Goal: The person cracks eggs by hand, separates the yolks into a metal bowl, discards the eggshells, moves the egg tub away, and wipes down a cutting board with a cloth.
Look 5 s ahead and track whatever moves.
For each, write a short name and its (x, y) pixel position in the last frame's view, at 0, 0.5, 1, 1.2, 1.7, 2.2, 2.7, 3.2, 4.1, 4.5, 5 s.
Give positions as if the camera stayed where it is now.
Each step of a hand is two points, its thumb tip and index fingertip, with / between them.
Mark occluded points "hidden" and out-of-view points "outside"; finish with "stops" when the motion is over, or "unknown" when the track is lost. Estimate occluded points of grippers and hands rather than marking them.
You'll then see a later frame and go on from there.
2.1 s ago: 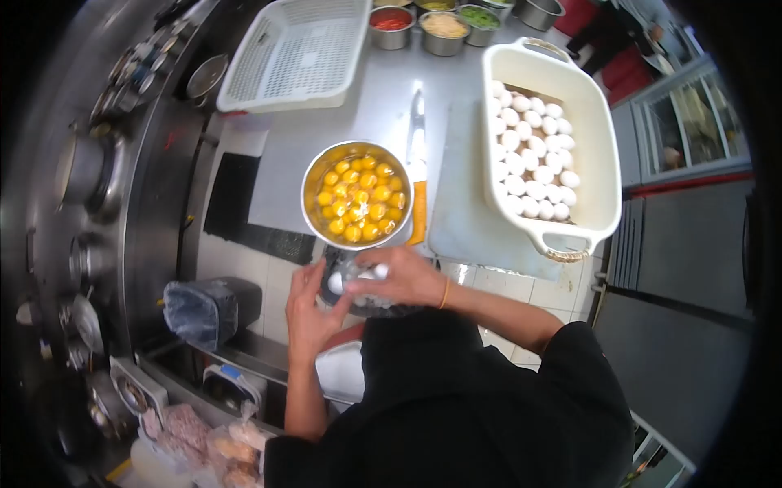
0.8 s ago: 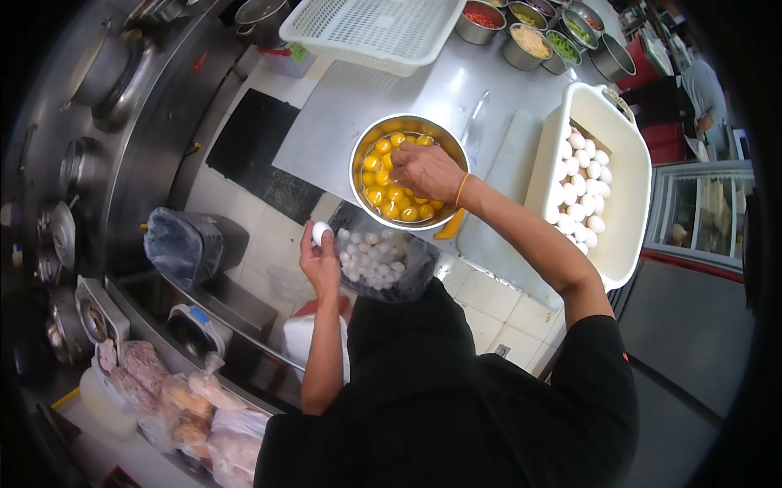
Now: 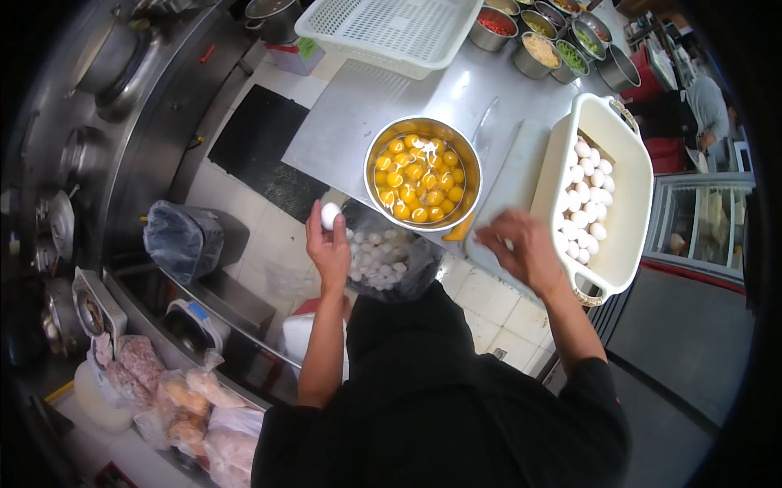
white egg: (330, 216) (342, 189) (330, 185) (340, 190) (378, 185) (407, 171) (399, 179) hidden hidden hidden hidden
white egg: hidden hidden hidden hidden hidden (581, 132) (581, 132) (581, 132) (563, 131) (592, 125) (509, 154)
left hand: (336, 217)/(319, 203) (347, 192)/(336, 175) (337, 187)/(321, 171) (347, 193)/(334, 176) (368, 176)/(372, 169) (403, 181)/(402, 161) (400, 186)/(404, 160) (377, 270)/(371, 244) (429, 256)/(426, 241) (421, 254)/(419, 241) (486, 216)/(480, 184)
right hand: (482, 240)/(485, 235) (537, 345)/(542, 347) (456, 214)/(468, 218) (453, 208)/(457, 197) (404, 196)/(381, 164) (416, 190)/(405, 158) (442, 198)/(437, 170) (571, 161)/(577, 146) (556, 136)/(568, 126) (582, 132)/(592, 119) (504, 167)/(502, 140)

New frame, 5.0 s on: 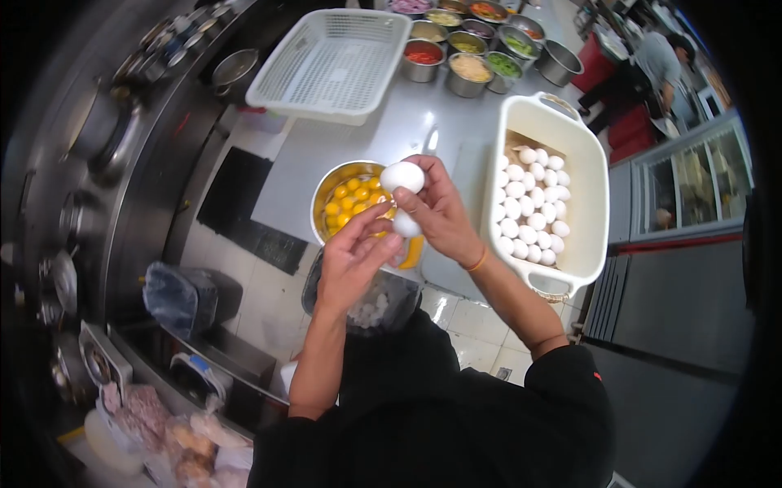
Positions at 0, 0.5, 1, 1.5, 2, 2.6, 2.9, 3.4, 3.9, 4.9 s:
white egg: (402, 178) (333, 216) (345, 207) (350, 204) (338, 234) hidden hidden hidden hidden hidden
white egg: (407, 224) (379, 213) (372, 205) (381, 202) (381, 236) (344, 294) (293, 256) (292, 238) (328, 212) (324, 267)
white egg: hidden hidden hidden hidden hidden hidden hidden hidden (375, 199) (371, 276)
left hand: (393, 236)/(390, 210) (332, 223)/(326, 201) (344, 216)/(341, 196) (340, 215)/(347, 196) (335, 254)/(331, 223) (350, 307)/(335, 277) (302, 259)/(287, 246) (299, 237)/(285, 228) (318, 208)/(325, 201) (331, 274)/(322, 244)
right hand: (399, 191)/(401, 167) (349, 215)/(352, 205) (351, 216)/(347, 197) (368, 213)/(358, 193) (364, 240)/(355, 218) (333, 321)/(341, 274) (522, 149)/(524, 133) (514, 144)/(513, 142) (356, 220)/(341, 183) (376, 290)/(373, 268)

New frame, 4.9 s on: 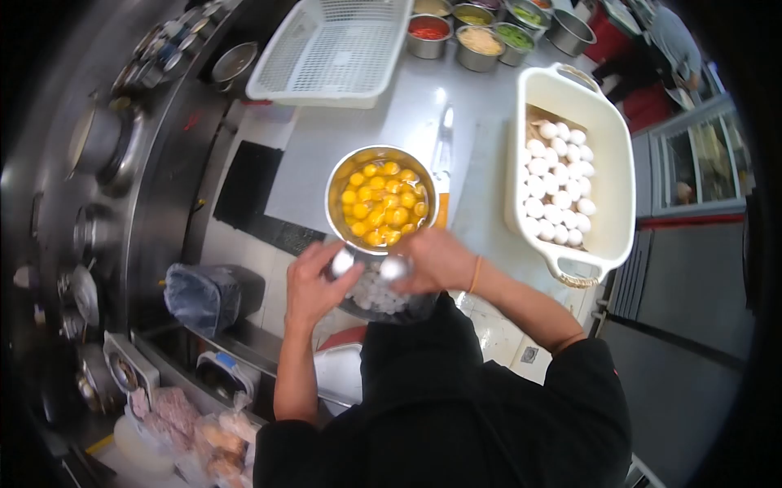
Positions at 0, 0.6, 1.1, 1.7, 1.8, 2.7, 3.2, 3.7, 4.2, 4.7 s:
white egg: (393, 268) (336, 264) (309, 234) (319, 221) (333, 211) (362, 194) (351, 234) hidden hidden hidden
white egg: hidden hidden hidden (420, 178) (385, 197) (390, 194) (406, 233) (369, 282) (305, 237) (309, 232)
left hand: (351, 270)/(340, 239) (335, 265)/(326, 251) (316, 237)/(298, 227) (308, 222)/(312, 205) (320, 211)/(328, 196) (362, 207)/(365, 183) (356, 248)/(347, 221) (361, 282)/(354, 261) (312, 239)/(293, 229) (310, 234)/(302, 219)
right hand: (399, 283)/(395, 261) (505, 167)/(512, 140) (535, 143)/(533, 134) (391, 199)/(381, 162) (363, 216)/(345, 178) (379, 202)/(363, 181) (398, 245)/(389, 223) (362, 317)/(375, 257) (537, 132)/(542, 118) (554, 96)/(538, 93)

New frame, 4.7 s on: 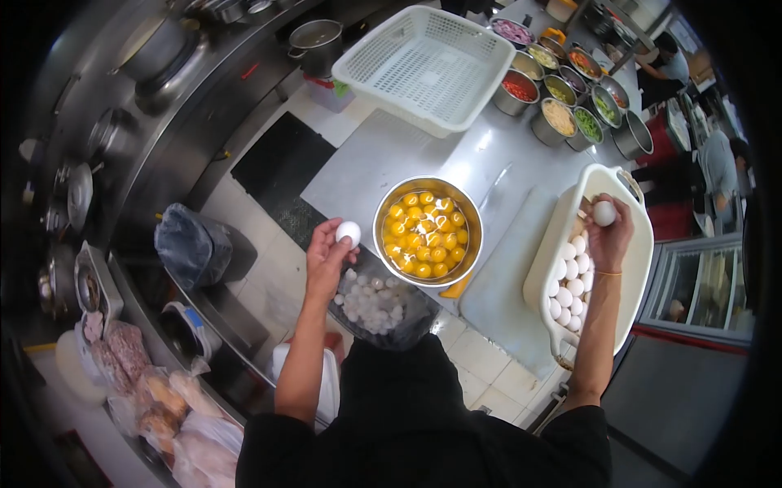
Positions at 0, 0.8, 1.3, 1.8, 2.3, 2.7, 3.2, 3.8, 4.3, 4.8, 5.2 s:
white egg: (347, 234) (418, 228) (415, 222) hidden hidden hidden hidden hidden hidden hidden hidden
white egg: (604, 212) (446, 237) (425, 279) (406, 316) (340, 247) (341, 236) (356, 234) (418, 235) (419, 233) (418, 232) (410, 230)
white egg: hidden hidden hidden hidden hidden hidden (573, 229) (448, 240) (440, 244) (434, 245) (444, 242)
left hand: (349, 237)/(344, 219) (413, 239)/(417, 219) (412, 230)/(421, 208) (405, 340)/(405, 308) (334, 246)/(331, 225) (350, 239)/(338, 221) (355, 233)/(355, 217) (411, 248)/(415, 226) (416, 241)/(417, 221) (417, 238)/(419, 220) (413, 237)/(414, 211)
right hand: (612, 200)/(600, 192) (426, 247)/(422, 215) (452, 237)/(451, 207) (402, 308)/(403, 290) (567, 231)/(573, 218) (557, 230)/(559, 223) (549, 218)/(549, 216) (428, 254)/(420, 226) (425, 253)/(422, 226) (422, 249)/(423, 223) (437, 245)/(434, 218)

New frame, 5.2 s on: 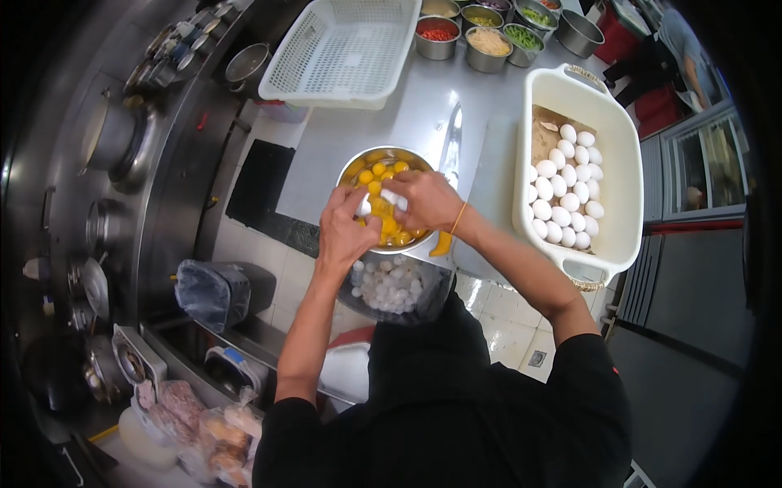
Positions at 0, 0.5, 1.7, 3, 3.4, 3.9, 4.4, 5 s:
white egg: (402, 204) (385, 287) (323, 230) (350, 233) hidden hidden hidden hidden
white egg: hidden hidden (552, 132) (414, 227) (371, 287) (319, 237) (316, 233) hidden
white egg: hidden hidden hidden hidden hidden hidden (540, 129) (389, 287)
left hand: (369, 210)/(362, 187) (370, 300)/(366, 277) (331, 231)/(317, 215) (359, 243)/(347, 217) (379, 291)/(366, 264) (326, 239)/(309, 226) (319, 238)/(312, 217) (378, 290)/(384, 267)
right hand: (397, 210)/(384, 185) (369, 288)/(374, 271) (559, 113)/(542, 113) (401, 246)/(395, 220) (360, 299)/(364, 262) (540, 171)/(549, 160) (558, 124)/(532, 112) (385, 309)/(380, 260)

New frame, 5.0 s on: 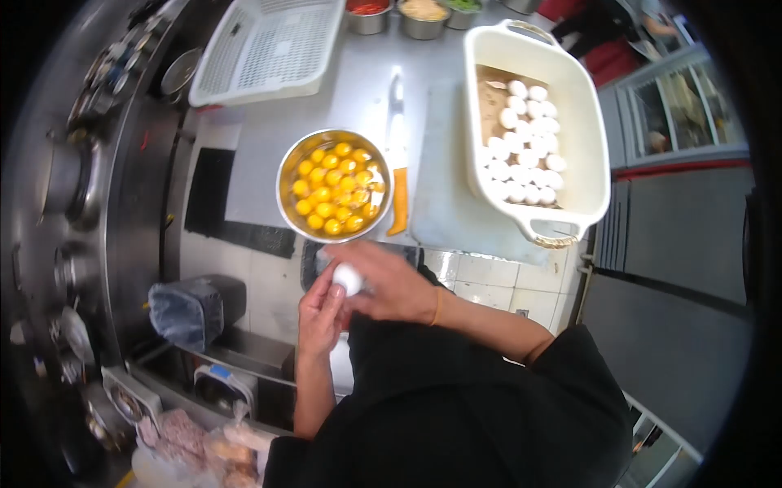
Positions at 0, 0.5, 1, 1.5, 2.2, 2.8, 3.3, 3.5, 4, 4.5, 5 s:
white egg: (347, 279) (271, 237) (261, 231) (312, 187) (305, 191) hidden hidden hidden hidden hidden hidden
white egg: hidden hidden (517, 103) (341, 174) (333, 230) (327, 272) (272, 227) (273, 229) (299, 199) (309, 183) (304, 269)
white egg: hidden hidden hidden hidden hidden hidden hidden (497, 114) (329, 183) (340, 179) (349, 261)
left hand: (336, 285)/(339, 258) (278, 235)/(257, 228) (258, 232)/(256, 217) (311, 194)/(309, 174) (307, 200)/(298, 175) (325, 283)/(317, 260) (283, 232)/(263, 219) (278, 231)/(261, 218) (292, 202)/(293, 185) (313, 191)/(311, 169) (309, 278)/(296, 249)
right hand: (346, 304)/(330, 254) (508, 156)/(494, 139) (518, 98)/(511, 91) (329, 199)/(314, 173) (349, 189)/(338, 166) (351, 283)/(343, 232) (481, 154)/(480, 144) (489, 116)/(489, 112) (316, 208)/(297, 181) (328, 190)/(314, 167) (345, 280)/(343, 244)

